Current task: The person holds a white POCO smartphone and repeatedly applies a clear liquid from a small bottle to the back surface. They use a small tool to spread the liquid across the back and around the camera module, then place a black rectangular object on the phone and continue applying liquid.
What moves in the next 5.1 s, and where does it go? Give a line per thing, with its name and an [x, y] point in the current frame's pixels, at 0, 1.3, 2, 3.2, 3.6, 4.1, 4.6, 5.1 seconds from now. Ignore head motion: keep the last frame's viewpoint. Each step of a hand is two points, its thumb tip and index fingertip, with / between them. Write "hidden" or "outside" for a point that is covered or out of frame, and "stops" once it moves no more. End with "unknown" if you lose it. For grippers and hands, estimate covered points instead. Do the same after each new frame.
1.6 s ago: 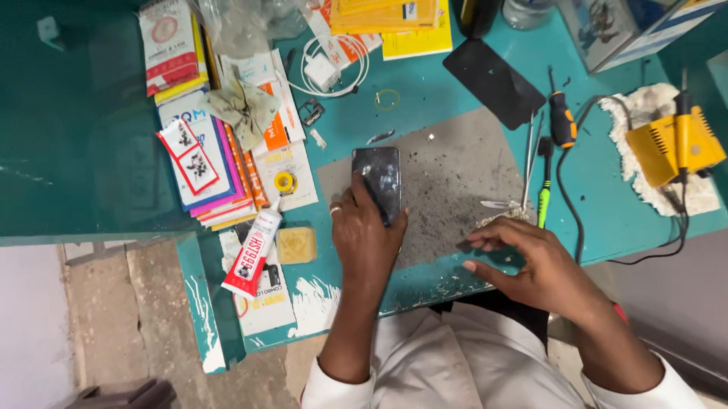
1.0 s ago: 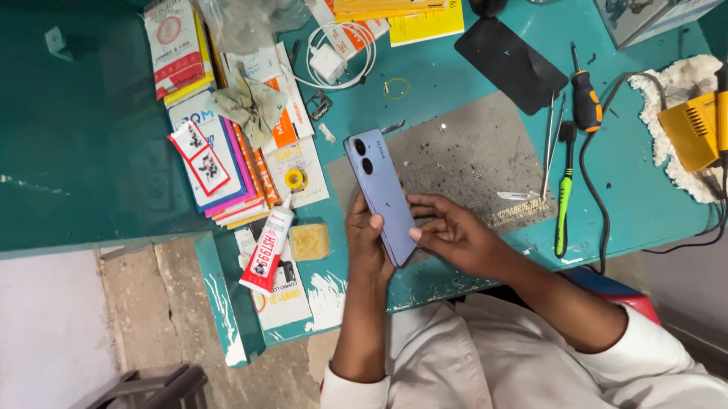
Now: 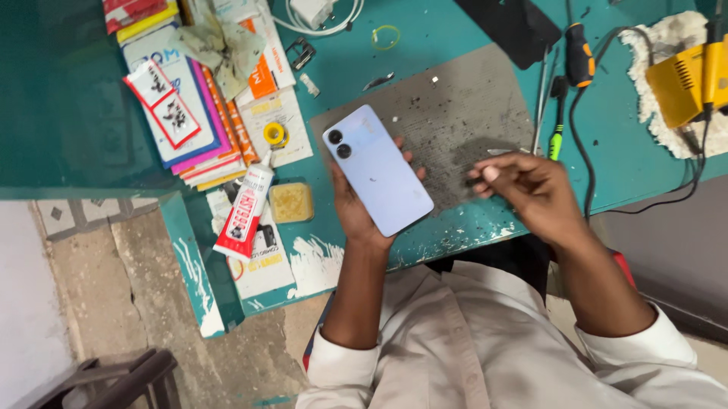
pale lavender POCO smartphone: [378, 170] [374, 178] [366, 185] [343, 172] [338, 172] [336, 175] [336, 178] [341, 179]
dark brown labelled bottle: hidden outside [486, 107] [497, 189] [495, 183] [507, 162] [511, 158] [499, 156]
left hand: [329, 166]/[376, 133] [325, 167]/[375, 139] [305, 176]/[363, 136] [265, 189]/[321, 126] [261, 190]/[316, 126] [259, 189]/[312, 127] [260, 193]/[312, 129] [266, 185]/[321, 127]
right hand: [489, 174]/[479, 166] [431, 23]/outside [457, 141]/[485, 80] [502, 198]/[470, 203] [492, 203]/[466, 196] [501, 176]/[476, 172] [504, 174]/[483, 169] [511, 180]/[475, 166]

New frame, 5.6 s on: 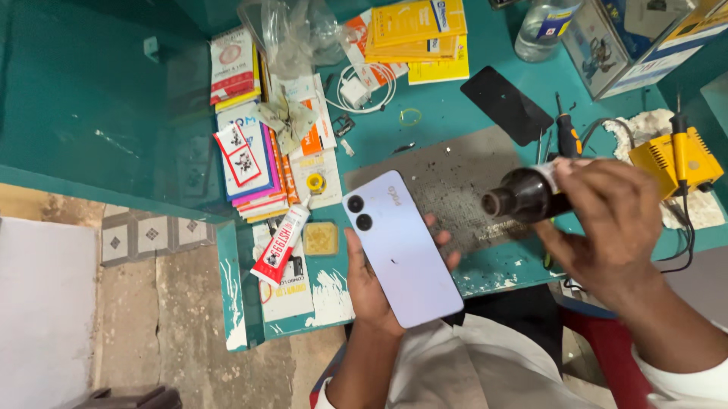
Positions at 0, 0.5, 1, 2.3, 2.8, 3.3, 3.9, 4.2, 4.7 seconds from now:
pale lavender POCO smartphone: [403, 249] [418, 280] [422, 279] [412, 269] [409, 263] [405, 260] [399, 257] [395, 254] [386, 248]
dark brown labelled bottle: [539, 191] [512, 172] [521, 167] [527, 200] [521, 212] [523, 226] [527, 253] [533, 261] [526, 272]
left hand: [345, 232]/[409, 206] [365, 249]/[431, 237] [367, 248]/[436, 236] [359, 246]/[415, 228] [355, 243]/[404, 226] [352, 243]/[400, 227] [344, 242]/[386, 220] [339, 242]/[381, 218] [327, 238]/[379, 207]
right hand: [529, 208]/[551, 171] [512, 185]/[506, 172] [519, 181]/[506, 174] [525, 222]/[505, 216] [521, 230]/[498, 229] [521, 248]/[499, 245] [528, 278]/[504, 274] [529, 286]/[510, 281] [532, 287]/[512, 284]

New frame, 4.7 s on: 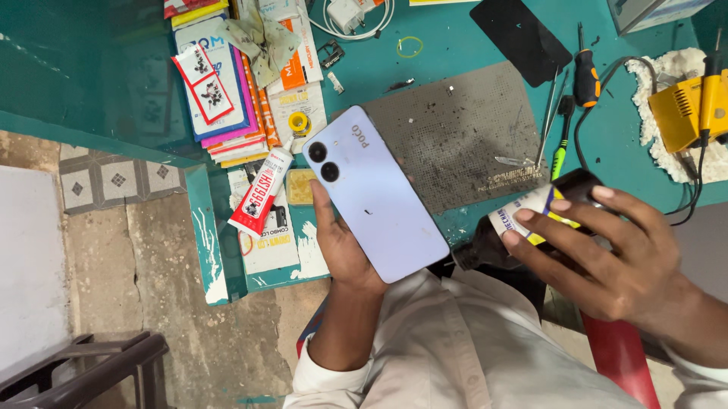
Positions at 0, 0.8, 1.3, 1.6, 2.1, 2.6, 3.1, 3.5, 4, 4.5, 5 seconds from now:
pale lavender POCO smartphone: [377, 194] [439, 234] [434, 225] [432, 223] [431, 220] [425, 217] [423, 214] [419, 212] [413, 210] [409, 206] [383, 189]
dark brown labelled bottle: [528, 222] [525, 135] [525, 126] [516, 135] [512, 146] [499, 171] [494, 184] [487, 193] [479, 203] [471, 214] [466, 226]
left hand: [311, 182]/[370, 148] [371, 216]/[461, 193] [368, 204]/[445, 176] [367, 201]/[445, 176] [364, 198]/[442, 178] [356, 194]/[438, 172] [352, 192]/[439, 177] [345, 191]/[442, 177] [342, 189]/[442, 180] [332, 184]/[435, 174] [306, 193]/[387, 139]
right hand: [531, 237]/[512, 235] [522, 152]/[503, 137] [522, 144]/[497, 128] [517, 157]/[490, 141] [511, 168]/[482, 152] [500, 192]/[468, 178] [495, 202]/[463, 193] [486, 214]/[455, 203] [475, 228]/[449, 214] [463, 245]/[438, 226] [457, 258]/[435, 240]

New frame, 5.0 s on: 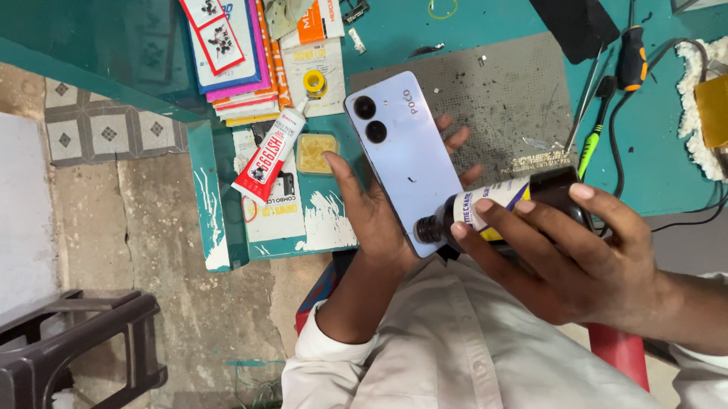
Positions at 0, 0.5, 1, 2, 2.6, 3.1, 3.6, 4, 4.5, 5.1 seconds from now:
pale lavender POCO smartphone: [406, 162] [400, 158] [391, 154] [356, 152] [354, 153] [350, 153] [438, 234] [449, 263] [448, 259] [469, 263]
dark brown labelled bottle: [498, 209] [500, 215] [509, 229] [513, 215] [513, 212] [537, 183] [643, 108] [642, 126] [638, 130] [618, 114]
left hand: [323, 161]/[415, 108] [316, 162]/[405, 103] [302, 162]/[393, 99] [272, 181]/[336, 96] [270, 182]/[331, 96] [267, 181]/[331, 96] [335, 179]/[479, 183] [348, 192]/[498, 191] [350, 186]/[499, 188] [378, 196]/[516, 227]
right hand: [484, 242]/[462, 221] [487, 249]/[464, 230] [502, 256]/[471, 241] [499, 225]/[498, 212] [504, 221]/[486, 214] [520, 196]/[507, 187] [593, 135]/[681, 78] [608, 142]/[615, 137] [604, 154]/[588, 154] [590, 133]/[573, 136]

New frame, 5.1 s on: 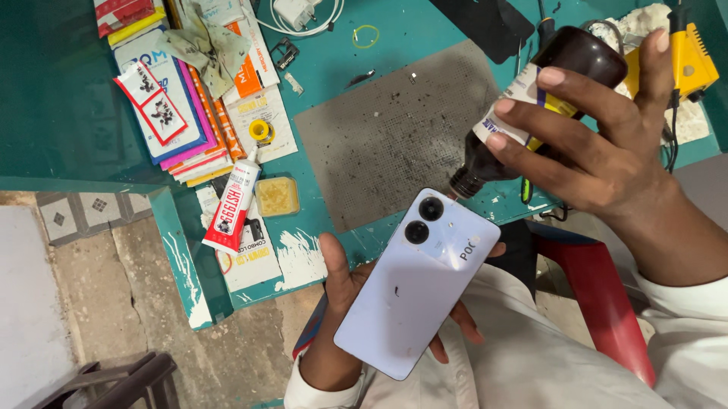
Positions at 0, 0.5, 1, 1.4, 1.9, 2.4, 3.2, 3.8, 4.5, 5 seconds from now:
pale lavender POCO smartphone: [416, 284] [420, 287] [421, 285] [416, 280] [412, 275] [406, 270] [364, 245] [324, 225] [338, 200] [340, 189]
dark brown labelled bottle: [537, 110] [515, 103] [507, 100] [527, 101] [555, 113] [573, 117] [514, 105] [450, 65] stops
left hand: [311, 241]/[462, 237] [317, 234]/[462, 220] [319, 233]/[463, 227] [311, 239]/[463, 235] [301, 237]/[450, 221] [296, 231]/[437, 194] [292, 238]/[372, 170] [274, 232]/[332, 183] [280, 211]/[338, 148] [299, 185]/[330, 131]
right hand: [517, 132]/[499, 140] [494, 120]/[472, 126] [485, 116]/[461, 123] [505, 123]/[480, 125] [534, 131]/[513, 135] [548, 141]/[530, 140] [493, 134]/[522, 81] [474, 110]/[499, 89] [499, 154]/[503, 145] [473, 182]/[463, 169]

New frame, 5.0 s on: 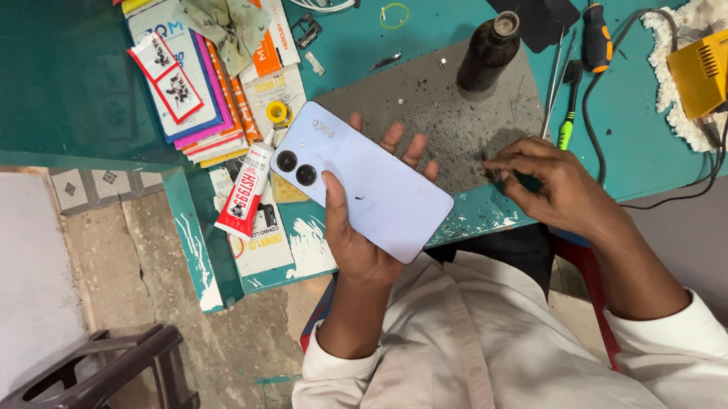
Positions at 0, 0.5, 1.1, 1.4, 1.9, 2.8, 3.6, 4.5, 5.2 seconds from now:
pale lavender POCO smartphone: [362, 182] [352, 191] [354, 200] [361, 203] [362, 201] [362, 201] [357, 189] [342, 187] [340, 181]
small thin metal blade: [503, 142] [499, 143] [478, 185] [465, 214] [454, 208] [449, 205] [456, 192] [410, 263] [408, 256]
left hand: [321, 176]/[354, 119] [314, 186]/[338, 131] [300, 210]/[348, 144] [307, 215]/[357, 148] [313, 210]/[361, 145] [286, 236]/[363, 146] [290, 196]/[362, 137] [259, 221]/[346, 130] [267, 217]/[346, 126]
right hand: [498, 179]/[488, 165] [513, 160]/[513, 145] [482, 153]/[483, 138] [496, 213]/[508, 207] [473, 212]/[486, 205] [460, 208]/[473, 201] [488, 179]/[490, 171] [427, 258]/[436, 240] [424, 258]/[429, 245]

